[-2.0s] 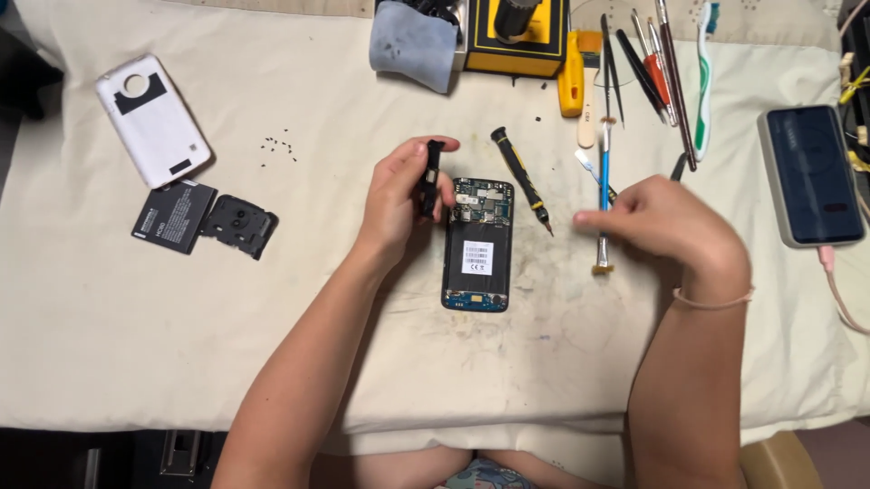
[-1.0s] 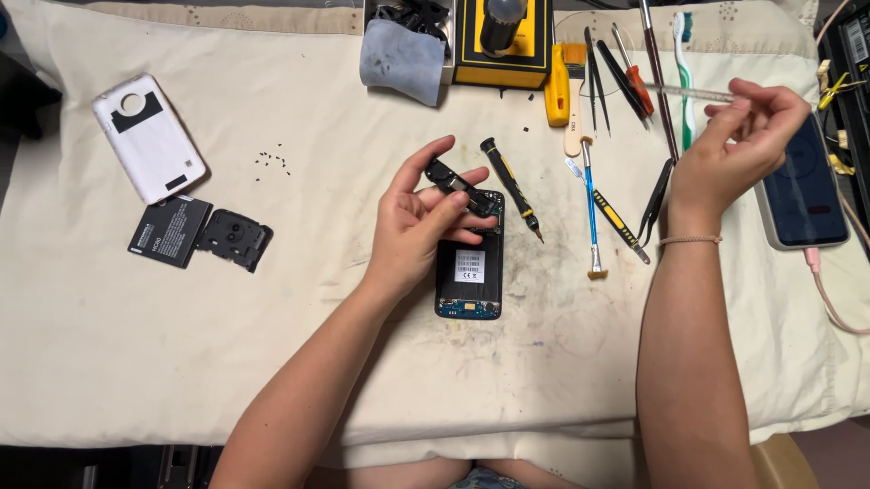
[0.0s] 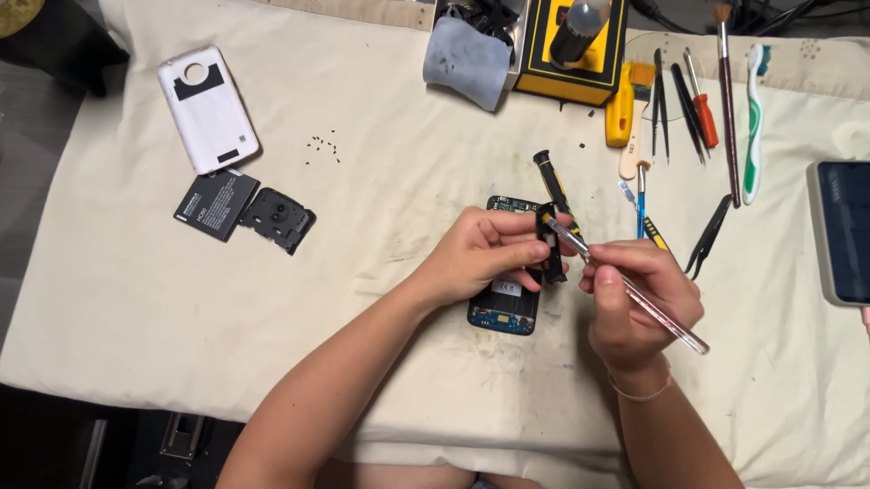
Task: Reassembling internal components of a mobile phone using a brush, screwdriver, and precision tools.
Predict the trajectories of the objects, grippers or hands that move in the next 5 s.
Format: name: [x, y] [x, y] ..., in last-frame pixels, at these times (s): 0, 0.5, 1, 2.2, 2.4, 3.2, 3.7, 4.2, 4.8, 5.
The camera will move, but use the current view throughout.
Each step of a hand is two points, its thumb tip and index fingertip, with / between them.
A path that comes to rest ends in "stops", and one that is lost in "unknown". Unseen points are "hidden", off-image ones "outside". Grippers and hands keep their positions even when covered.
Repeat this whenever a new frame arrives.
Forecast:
black plastic phone speaker cover: [551, 242] [549, 251] [549, 252] [551, 258] stops
small brush with clear pink glitter handle: [627, 283] [623, 285] [631, 289] [649, 284] [662, 292] [668, 308] [673, 308] [662, 319] stops
left hand: [551, 252]/[571, 218] [548, 255]/[562, 197] [550, 257]/[563, 199] [550, 261]/[566, 209] [551, 268]/[571, 215] [552, 268]/[577, 223] [552, 274]/[573, 223] [555, 274]/[574, 221] [552, 258]/[576, 211] [549, 261]/[570, 213]
right hand: [606, 262]/[598, 255] [599, 266]/[589, 255] [598, 269]/[588, 260] [602, 254]/[592, 237] [614, 261]/[602, 246] [616, 275]/[603, 267] [617, 272]/[606, 267] [604, 276]/[598, 275] [602, 273]/[591, 269] [603, 270]/[592, 270]

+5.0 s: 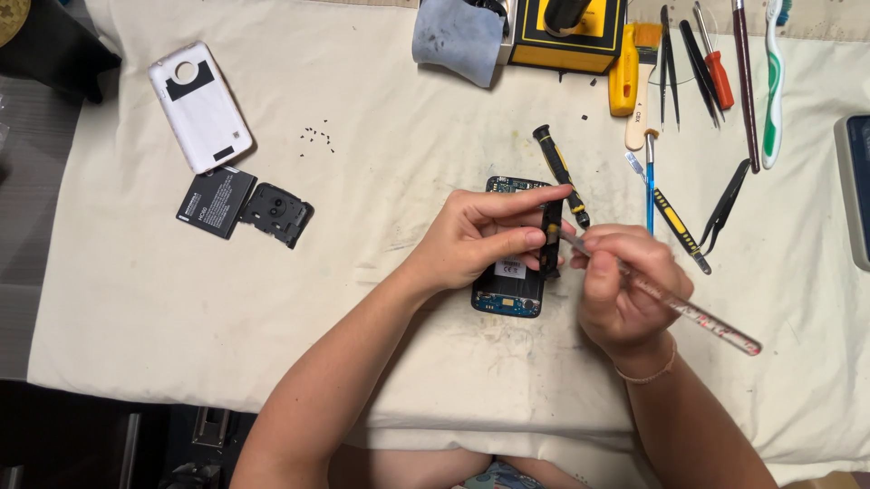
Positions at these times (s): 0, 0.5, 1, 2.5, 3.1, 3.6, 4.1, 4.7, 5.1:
black plastic phone speaker cover: [551, 236] [550, 235] [549, 233] [545, 223] [544, 220] [539, 211] stops
small brush with clear pink glitter handle: [657, 291] [653, 293] [656, 292] [659, 286] [654, 280] [638, 285] [645, 283] [641, 282] [661, 292]
left hand: [545, 239]/[565, 187] [541, 234]/[564, 186] [540, 231]/[562, 184] [542, 224]/[558, 174] [539, 220]/[555, 170] [535, 214]/[549, 160] [532, 212]/[546, 163] stops
right hand: [601, 246]/[591, 246] [597, 253]/[587, 255] [601, 251]/[591, 255] [602, 249]/[590, 253] [594, 239]/[586, 243] [577, 255]/[571, 258] [586, 249]/[577, 251] [582, 248]/[576, 252] [604, 254]/[597, 255]

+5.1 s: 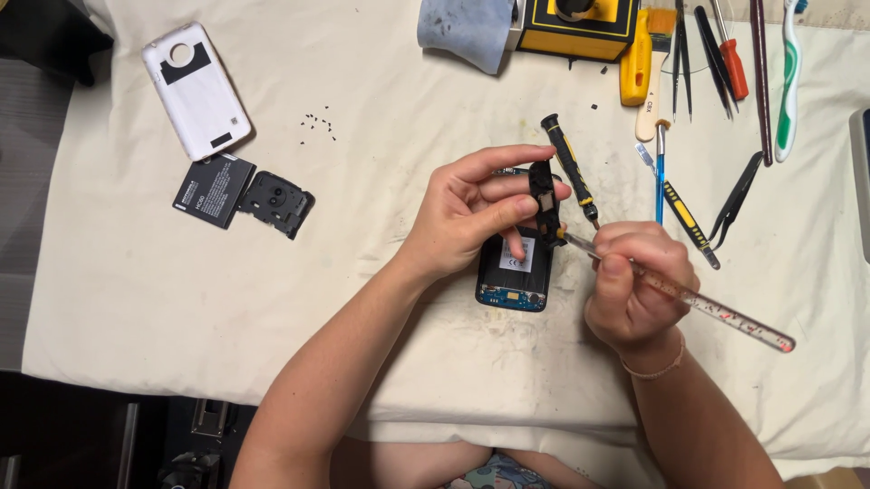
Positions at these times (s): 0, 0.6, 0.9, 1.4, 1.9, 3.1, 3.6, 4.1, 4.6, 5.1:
black plastic phone speaker cover: [545, 201] [547, 203] [548, 204] [548, 208] [553, 210] [564, 231] [560, 200] stops
small brush with clear pink glitter handle: [674, 289] [663, 285] [671, 278] [671, 264] [684, 259] [669, 249] [688, 252] [680, 271] [662, 279] [650, 281]
left hand: [537, 205]/[553, 153] [539, 204]/[555, 154] [541, 205]/[555, 153] [545, 206]/[558, 153] [549, 210]/[564, 158] [558, 230]/[563, 200] [552, 214]/[548, 201] [556, 217]/[556, 203] [555, 221]/[555, 207] [552, 217]/[549, 204]
right hand: [616, 249]/[608, 250] [608, 247]/[598, 251] [610, 244]/[600, 251] [610, 237]/[601, 251] [624, 224]/[609, 237] [584, 205]/[618, 199] [635, 224]/[627, 205] [624, 234]/[617, 223] [614, 239]/[601, 227] [610, 240]/[592, 232]

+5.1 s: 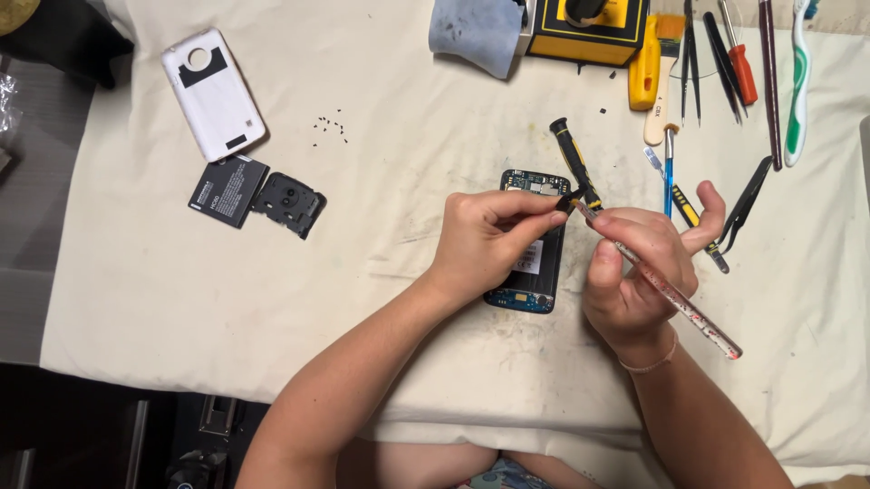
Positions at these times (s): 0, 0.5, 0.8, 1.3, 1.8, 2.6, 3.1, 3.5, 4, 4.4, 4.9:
small brush with clear pink glitter handle: [657, 280] [637, 268] [643, 265] [648, 264] [651, 256] [650, 255] [649, 247] stops
left hand: [560, 218]/[556, 205] [557, 216]/[555, 202] [558, 215]/[559, 197] [552, 208]/[552, 187] [546, 202]/[550, 181] [555, 217]/[554, 182] [556, 224]/[556, 190] [555, 224]/[556, 191] [548, 215]/[551, 184] [547, 209]/[546, 175] [547, 206]/[545, 173]
right hand: [617, 240]/[599, 232] [594, 235]/[580, 228] [597, 232]/[585, 225] [602, 231]/[591, 224] [607, 221]/[594, 211] [600, 230]/[587, 226] [605, 217]/[592, 207] [603, 216]/[591, 210] [602, 214]/[590, 210] [601, 218]/[588, 219] [605, 214]/[593, 207]

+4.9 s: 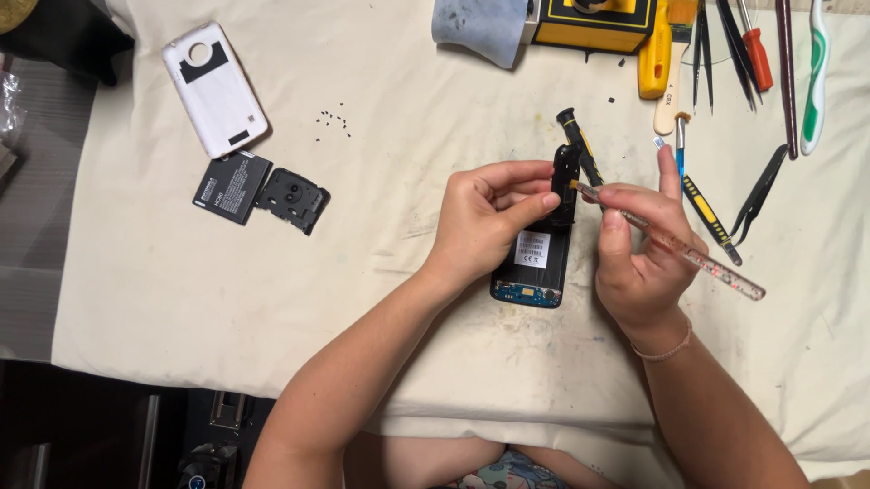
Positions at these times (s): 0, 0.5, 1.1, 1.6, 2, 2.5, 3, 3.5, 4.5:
black plastic phone speaker cover: [564, 185] [561, 181] [553, 172] [549, 167] [544, 166] [537, 165] [538, 166] [557, 167] [561, 161]
small brush with clear pink glitter handle: [666, 239] [670, 250] [672, 257] [687, 266] [670, 264] [670, 257] [658, 256] [660, 241] [649, 246]
left hand: [554, 199]/[551, 165] [552, 195]/[547, 162] [544, 188]/[537, 167] [541, 181]/[530, 162] [537, 181]/[523, 144] [532, 180]/[515, 130] [523, 169]/[509, 141] [544, 187]/[552, 153] [541, 177]/[552, 149]
right hand: [614, 207]/[602, 200] [609, 223]/[597, 223] [611, 227]/[598, 228] [633, 229]/[616, 227] [617, 230]/[601, 228] [619, 224]/[607, 219] [613, 220]/[603, 212] [618, 207]/[610, 195] [604, 213]/[594, 201]

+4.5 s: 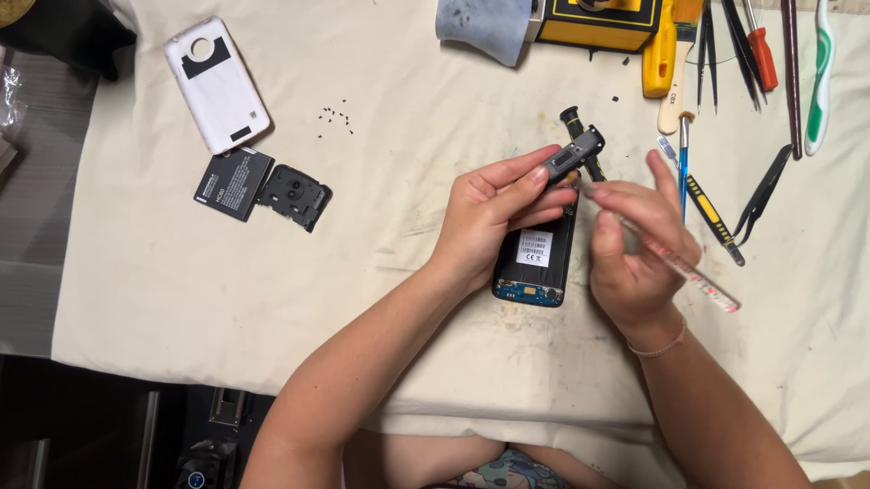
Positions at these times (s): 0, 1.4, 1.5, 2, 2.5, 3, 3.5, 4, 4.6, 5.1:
black plastic phone speaker cover: [567, 159] [527, 305] [529, 304] [531, 301] [537, 305] [534, 303] [534, 308] [534, 301] [529, 197] [548, 220]
small brush with clear pink glitter handle: [655, 244] [595, 332] [617, 330] [595, 335] [590, 345] [571, 366] [586, 335] [586, 329] [590, 228] [609, 256]
opened phone body with exposed circuit board: [536, 236] [536, 236] [536, 236] [536, 236] [536, 236] [536, 236] [536, 236] [553, 229] [555, 112] [570, 132]
left hand: [546, 175]/[557, 147] [516, 312]/[514, 288] [516, 313]/[513, 285] [519, 316]/[508, 288] [527, 322]/[527, 311] [530, 362]/[534, 310] [516, 304]/[495, 253] [518, 287]/[509, 235] [527, 189]/[531, 164] [539, 220]/[533, 226]
right hand: [610, 211]/[600, 200] [553, 301]/[558, 298] [570, 300]/[576, 293] [550, 314]/[559, 301] [556, 317]/[560, 304] [546, 340]/[552, 339] [554, 316]/[576, 291] [549, 311]/[565, 294] [538, 194]/[541, 188] [564, 202]/[558, 205]

